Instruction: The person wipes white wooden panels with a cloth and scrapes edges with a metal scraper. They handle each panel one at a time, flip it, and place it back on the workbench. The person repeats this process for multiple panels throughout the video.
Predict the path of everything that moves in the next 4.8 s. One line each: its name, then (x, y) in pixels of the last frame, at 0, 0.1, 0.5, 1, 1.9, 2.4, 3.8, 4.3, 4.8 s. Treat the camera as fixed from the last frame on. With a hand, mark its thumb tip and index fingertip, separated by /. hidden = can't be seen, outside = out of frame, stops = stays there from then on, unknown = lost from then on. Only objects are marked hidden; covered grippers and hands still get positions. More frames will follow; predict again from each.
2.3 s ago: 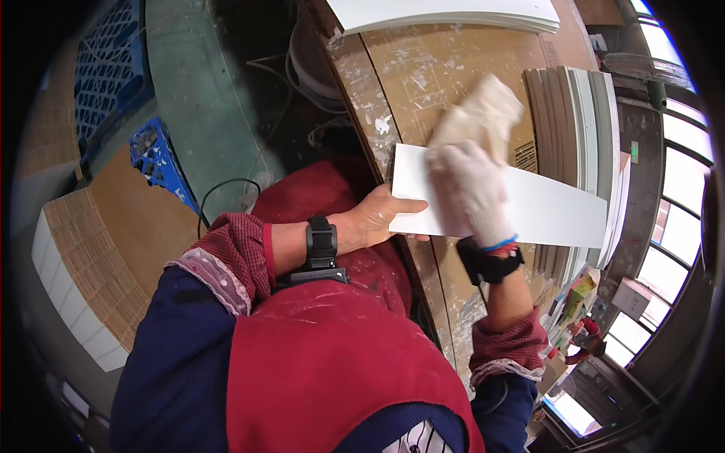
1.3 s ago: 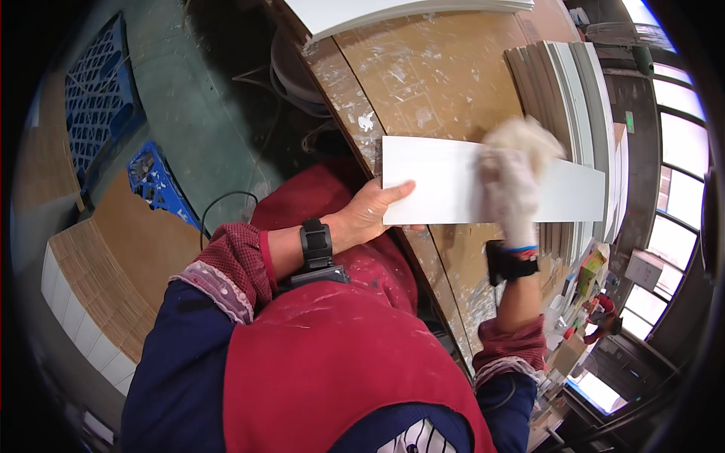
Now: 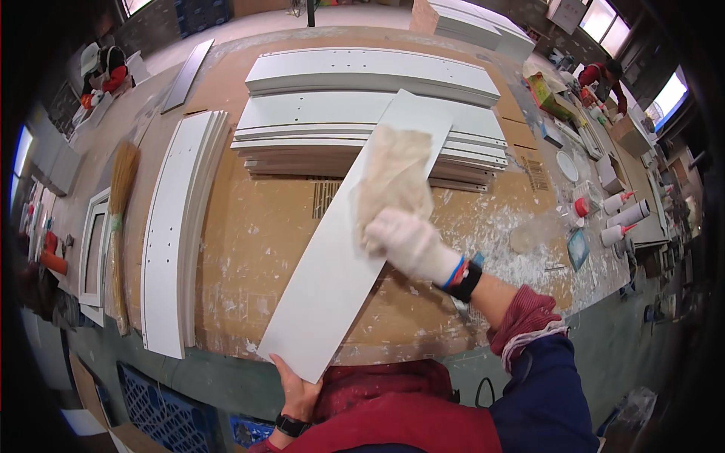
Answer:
cream wiping cloth: (395, 176) (432, 128) (378, 149) (410, 102) (310, 300) (394, 227) (358, 356) (369, 356) (305, 294)
white wooden panel: (349, 238) (349, 235) (359, 243) (361, 239) (365, 230) (349, 261) (338, 256) (352, 255) (340, 227)
left hand: (268, 351)/(296, 333) (269, 353)/(297, 335) (284, 354)/(305, 341) unknown
right hand: (378, 244)/(375, 241) (408, 178)/(405, 169) (370, 213)/(367, 211) (380, 137)/(377, 133) (315, 370)/(313, 366) (353, 265)/(347, 265) (353, 313)/(338, 312) (367, 314)/(364, 315) (302, 370)/(297, 364)

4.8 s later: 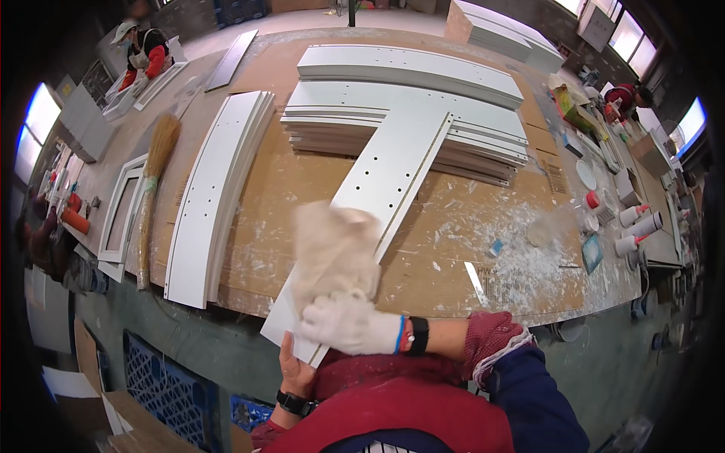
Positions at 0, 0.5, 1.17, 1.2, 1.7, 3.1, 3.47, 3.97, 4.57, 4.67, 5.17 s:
cream wiping cloth: (335, 255) (425, 93) (383, 203) (368, 226) (402, 182) (320, 279) (423, 171) (288, 294) (424, 266) (422, 265) (429, 233)
white wooden panel: (372, 204) (374, 221) (374, 222) (373, 220) (356, 251) (361, 234) (360, 247) (369, 211) (188, 200) (168, 203) (273, 208)
left hand: (287, 332)/(302, 316) (292, 336)/(310, 323) (288, 333)/(310, 319) (286, 332)/(310, 317) (265, 335)/(313, 301) (269, 328)/(313, 297) (290, 331)/(324, 300) (311, 342)/(318, 317) (201, 351)/(194, 321) (184, 360)/(176, 331) (230, 387)/(225, 340)
right hand: (322, 330)/(318, 323) (393, 130)/(389, 123) (359, 268)/(353, 266) (351, 289)/(345, 285) (374, 225)/(364, 218) (323, 332)/(322, 330) (364, 199)/(366, 195) (311, 356)/(301, 351) (439, 262)/(436, 249) (432, 259)/(432, 244) (353, 207)/(318, 114)

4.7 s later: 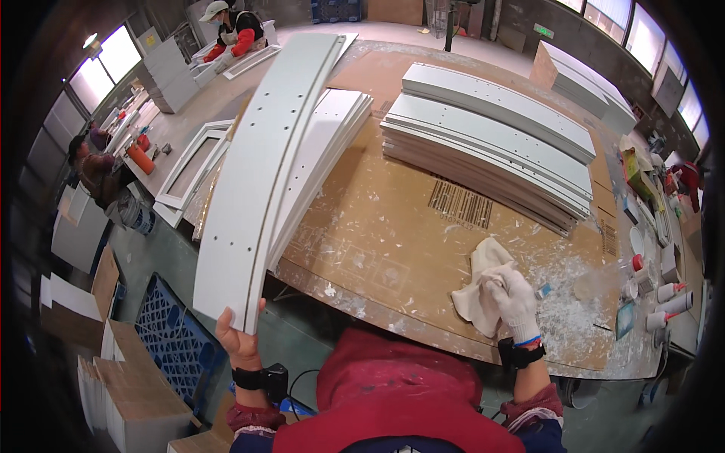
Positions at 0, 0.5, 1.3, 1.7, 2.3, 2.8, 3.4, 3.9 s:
cream wiping cloth: (480, 289) (511, 264) stops
white wooden panel: (261, 164) (367, 199) (384, 38) (330, 120) (297, 182) (292, 182) (297, 177) (298, 163)
left hand: (225, 311)/(225, 283) (265, 349)/(276, 305) (239, 311)/(250, 280) (295, 293)/(298, 271) (238, 264)/(236, 260) (220, 260)/(214, 259) (287, 269)/(242, 244) (291, 316)/(301, 297)
right hand: (491, 286)/(494, 272) (456, 211)/(451, 126) (482, 63)/(478, 47) (330, 96)/(334, 104) (311, 157)/(322, 178) (335, 180)/(347, 198) (386, 259)/(393, 264) (409, 281)/(412, 285)

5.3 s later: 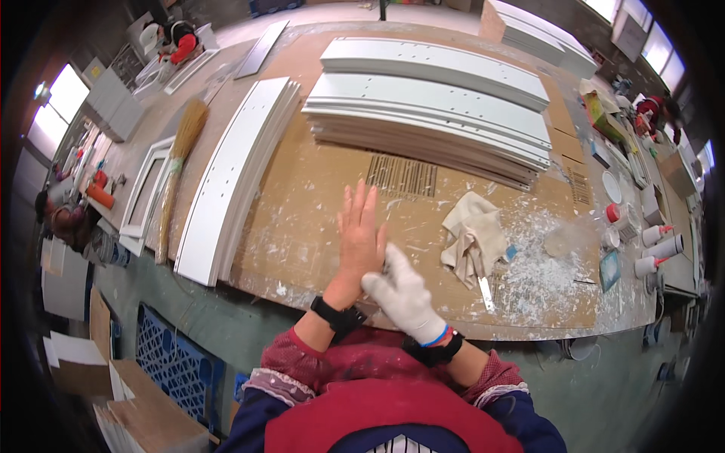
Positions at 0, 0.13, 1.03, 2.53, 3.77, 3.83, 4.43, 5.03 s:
stack of white wooden panels: (428, 122) (428, 122) (428, 122) (414, 211) (360, 236) (358, 235) (341, 233) (361, 230)
white wooden panel: (431, 100) (431, 100) (431, 100) (402, 194) (343, 226) (342, 225) (325, 227) (353, 235)
left hand: (387, 229)/(377, 190) (386, 250)/(386, 215) (286, 112)/(284, 117) (268, 265)/(288, 263) (266, 292)/(275, 285) (269, 293)/(278, 292) (292, 305)/(307, 297) (372, 305)/(381, 296)
right hand: (379, 270)/(389, 241) (385, 281)/(399, 247) (502, 224)/(510, 208) (527, 131)/(518, 140) (435, 209)/(419, 216) (434, 206)/(418, 214) (388, 153)/(379, 168) (486, 256)/(471, 255)

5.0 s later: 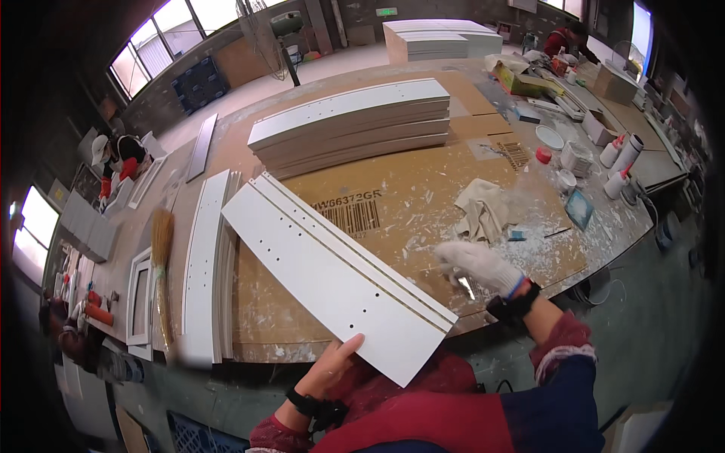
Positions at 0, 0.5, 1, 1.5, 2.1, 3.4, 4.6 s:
stack of white wooden panels: (334, 272) (353, 264) (373, 242) (385, 223) (388, 210) (357, 178) (347, 171)
white wooden panel: (326, 277) (342, 271) (365, 244) (375, 222) (377, 211) (358, 177) (354, 167)
left hand: (361, 332)/(371, 324) (357, 314)/(373, 316) (390, 273)/(403, 278) (408, 247)/(415, 257) (416, 230)/(421, 243) (242, 211)/(240, 219) (270, 217)/(264, 208)
right hand: (451, 256)/(439, 261) (456, 326)/(435, 324) (500, 267)/(481, 268) (489, 264)/(482, 256) (492, 229)/(481, 223) (487, 189)/(478, 188) (476, 130)/(482, 134)

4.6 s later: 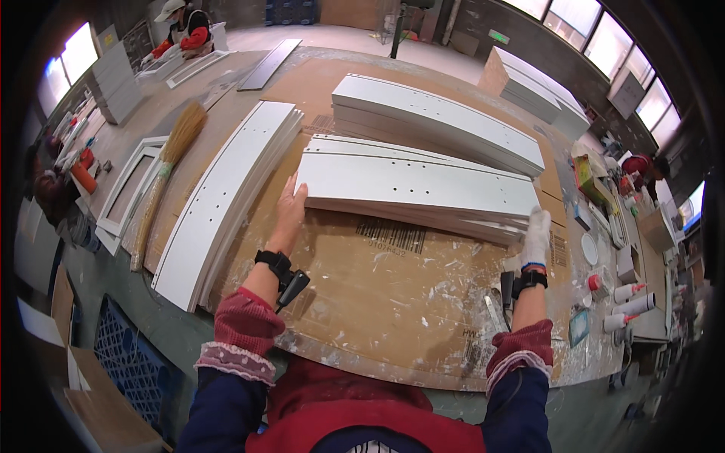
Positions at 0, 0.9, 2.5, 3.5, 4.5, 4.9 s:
cream wiping cloth: (523, 283) (523, 283) (412, 159) (376, 236) (409, 201) (285, 336)
white wooden panel: (417, 181) (364, 236) (341, 283) (328, 280) stops
left hand: (304, 184)/(300, 170) (231, 292)/(245, 283) (266, 379)/(270, 362) (263, 378)/(270, 361) (249, 343)/(293, 322) (263, 349)/(283, 335)
right hand: (538, 207)/(538, 211) (523, 306)/(536, 288) (380, 182)/(379, 171) (346, 276)/(339, 260) (351, 217)/(352, 201) (281, 392)/(270, 385)

